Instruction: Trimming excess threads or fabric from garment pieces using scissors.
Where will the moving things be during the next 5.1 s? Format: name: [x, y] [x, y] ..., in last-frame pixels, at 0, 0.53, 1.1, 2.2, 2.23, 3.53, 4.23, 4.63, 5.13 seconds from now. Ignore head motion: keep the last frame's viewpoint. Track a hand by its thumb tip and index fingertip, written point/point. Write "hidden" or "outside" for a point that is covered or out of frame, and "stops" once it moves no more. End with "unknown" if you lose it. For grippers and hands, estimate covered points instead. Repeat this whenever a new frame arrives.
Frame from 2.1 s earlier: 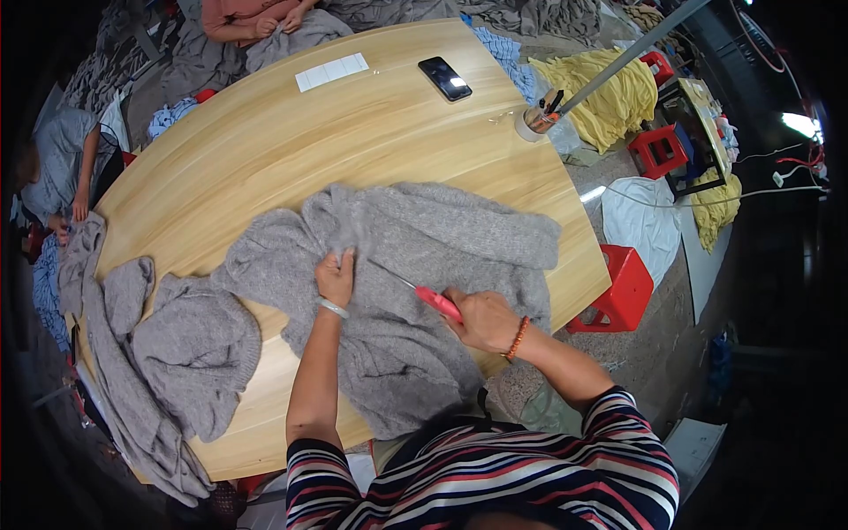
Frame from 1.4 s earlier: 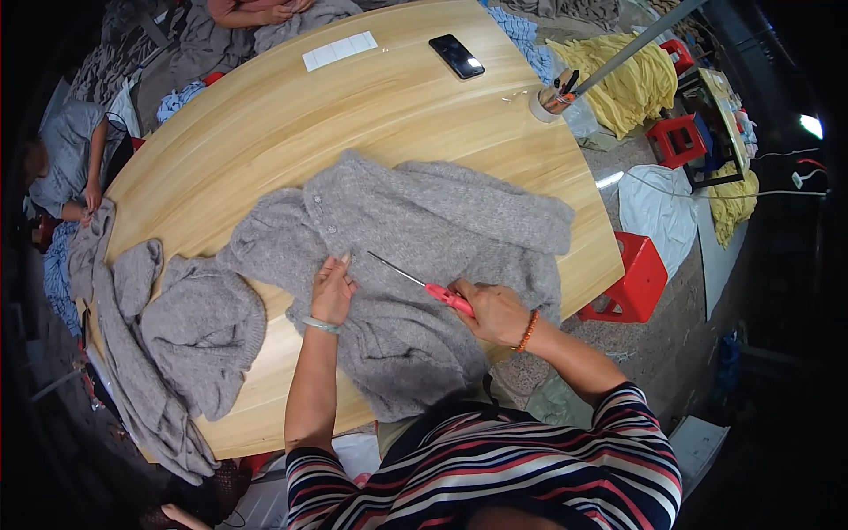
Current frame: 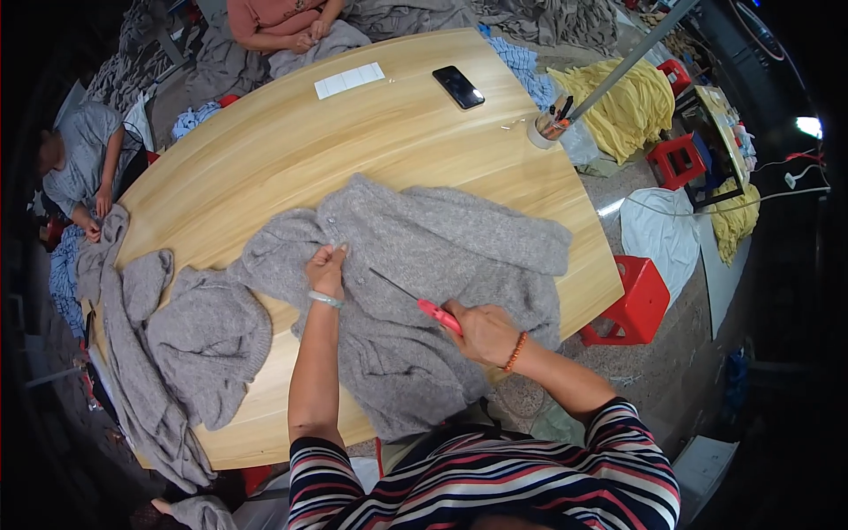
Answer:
red air blow gun with metal nozzle: [437, 314] [435, 309] [518, 320] [408, 265] [402, 266] [484, 324] [493, 333] [474, 334] [426, 314]
grey knit cardigan: [444, 252] [450, 250] [456, 241] [299, 125] stops
grey knit cardigan: [391, 368] [391, 368] [391, 368] [376, 331] [380, 336] [405, 314] [406, 314] [408, 304] [399, 295]
left hand: [342, 247]/[339, 247] [354, 263]/[352, 263] [442, 235]/[437, 242] [363, 302]/[362, 289] [371, 307]/[371, 292] [347, 296]/[344, 263] [348, 311]/[341, 294] [389, 315]/[370, 285] [387, 308]/[372, 272]
right hand: [448, 328]/[450, 312] [451, 322]/[456, 309] [517, 336]/[520, 322] [407, 301]/[419, 284] [405, 300]/[415, 282] [497, 344]/[502, 330] [510, 339]/[513, 326] [487, 343]/[490, 328] [440, 328]/[446, 313]

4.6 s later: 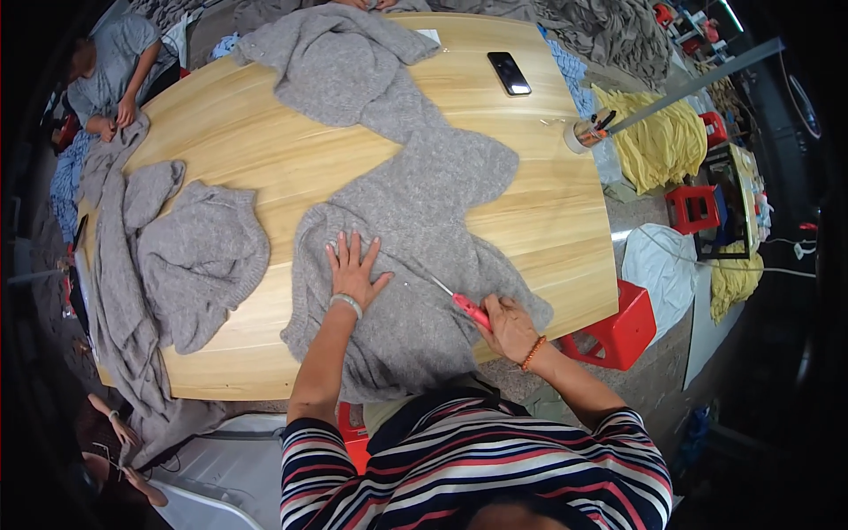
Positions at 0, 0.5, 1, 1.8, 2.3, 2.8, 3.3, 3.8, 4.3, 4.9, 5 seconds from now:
red air blow gun with metal nozzle: [468, 309] [425, 278] [448, 288] [475, 313] [478, 315] [463, 335] [428, 314] [460, 294] [479, 305] [537, 300] [535, 300]
grey knit cardigan: [408, 265] [401, 255] [407, 256] [418, 260] [414, 264] [411, 269] [400, 264] [416, 241] [432, 221] [448, 219] [439, 217]
left hand: [385, 273]/[373, 239] [384, 266]/[378, 227] [382, 252]/[379, 214] [410, 269]/[408, 242] unknown
right hand: [479, 321]/[485, 306] [437, 294]/[445, 280] [456, 302]/[465, 290] [487, 327]/[492, 313] [487, 329]/[495, 319] [461, 348]/[476, 346] [449, 321]/[450, 319] [462, 312]/[468, 290] [476, 328]/[484, 325] [540, 313]/[547, 305] [533, 315]/[542, 304]

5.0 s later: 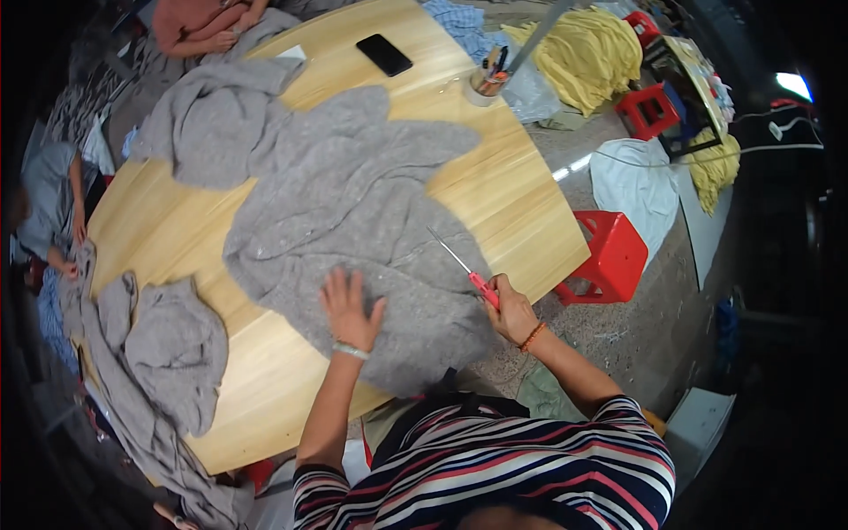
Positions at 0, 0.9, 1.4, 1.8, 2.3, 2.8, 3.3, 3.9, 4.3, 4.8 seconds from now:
red air blow gun with metal nozzle: [482, 288] [459, 316] [451, 312] [464, 316] [456, 314] [440, 312] [385, 286] [436, 295] [442, 305] [405, 297]
grey knit cardigan: [358, 238] [360, 241] [360, 243] [360, 241] [361, 244] [361, 239] [357, 233] [353, 226] [362, 223] [286, 190]
left hand: [379, 300]/[352, 273] [398, 306]/[394, 281] [398, 305]/[395, 280] [413, 317]/[405, 292] [417, 317]/[410, 291] [366, 290]/[346, 262] unknown
right hand: [485, 303]/[491, 289] [470, 328]/[475, 311] [465, 325]/[466, 307] [476, 326]/[474, 309] [473, 324]/[475, 312] [451, 321]/[450, 304] [400, 298]/[403, 284] [442, 307]/[442, 289] [448, 317]/[447, 303] [410, 309]/[408, 297]

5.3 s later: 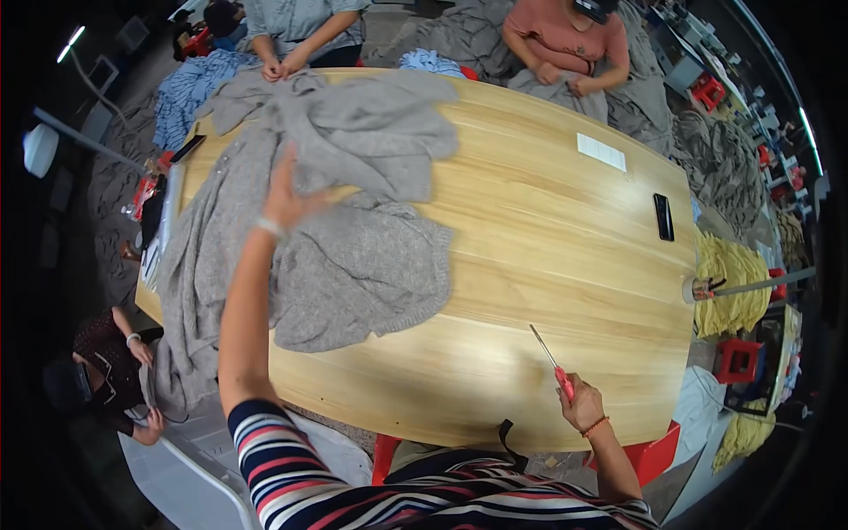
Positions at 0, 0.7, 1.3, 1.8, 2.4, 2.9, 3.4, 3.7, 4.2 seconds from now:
red air blow gun with metal nozzle: [563, 382] [591, 387] [620, 420] [565, 419] [493, 352] [539, 428] [526, 427] [552, 353] [580, 306]
grey knit cardigan: [360, 272] [508, 323] [522, 313] [535, 319] [530, 314] [528, 320] [526, 320] [529, 315] [530, 327]
left hand: [325, 202]/[300, 151] [509, 330]/[502, 315] [447, 345]/[444, 342] [476, 369]/[457, 343] [491, 377]/[487, 350] [493, 380]/[483, 350] [472, 377]/[477, 349] [474, 362]/[474, 341] [511, 264]/[499, 251]
right hand: [563, 392]/[568, 381] [585, 397]/[591, 390] [616, 424]/[622, 415] [571, 428]/[572, 409] [507, 371]/[512, 361] [546, 440]/[552, 430] [534, 437]/[541, 426] [554, 368]/[567, 332] [576, 327]/[588, 321]

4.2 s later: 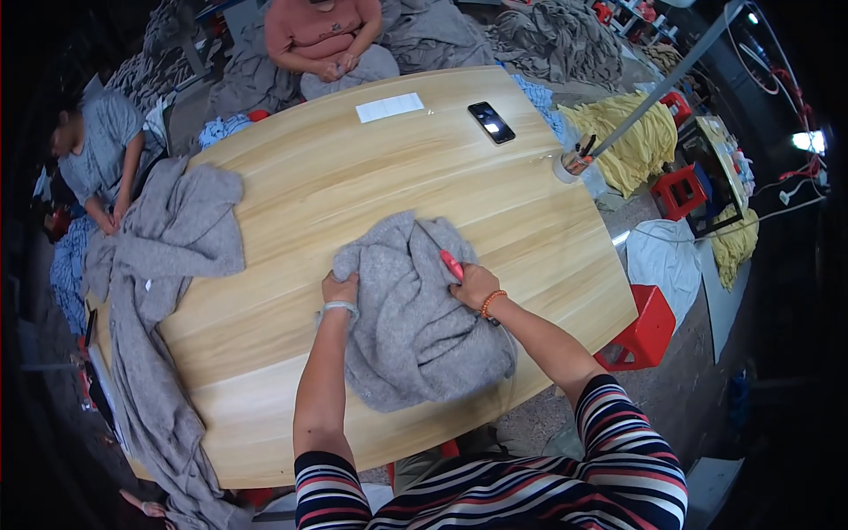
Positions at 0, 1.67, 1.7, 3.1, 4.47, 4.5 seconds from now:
red air blow gun with metal nozzle: [450, 264] [503, 353] [503, 365] [476, 352] [543, 331] [539, 332]
grey knit cardigan: [413, 311] [420, 312] [418, 315] [424, 301] [393, 157] [393, 157]
left hand: [362, 267]/[348, 261] [437, 346]/[435, 340] [435, 343]/[433, 339] [407, 336]/[395, 311] [258, 309]/[215, 308] [240, 333]/[200, 339]
right hand: [456, 286]/[469, 272] [511, 353]/[513, 337] [514, 367]/[516, 351] [488, 359]/[496, 348] [541, 345]/[544, 332] [536, 346]/[539, 332]

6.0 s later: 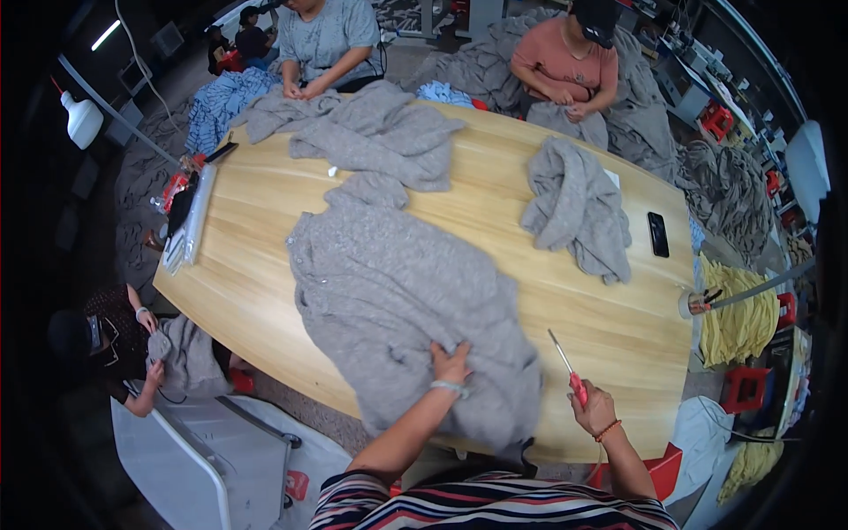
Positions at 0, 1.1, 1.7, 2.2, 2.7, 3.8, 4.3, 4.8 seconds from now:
red air blow gun with metal nozzle: [578, 388] [549, 390] [525, 388] [488, 395] [548, 412] [530, 438] [502, 440] [510, 432]
grey knit cardigan: [417, 311] [525, 332] [514, 329] [516, 329] [530, 330] stops
left hand: [468, 342]/[444, 335] [457, 351]/[448, 336] [466, 352]/[456, 341] [408, 316]/[401, 308] [481, 379]/[487, 357] [462, 353]/[465, 344] stops
right hand: [571, 397]/[577, 387] [558, 402]/[563, 394] [530, 402]/[538, 394] [494, 405]/[502, 397] [547, 421]/[554, 411] [528, 449]/[536, 443] [506, 451]/[512, 447] [518, 442]/[524, 439]

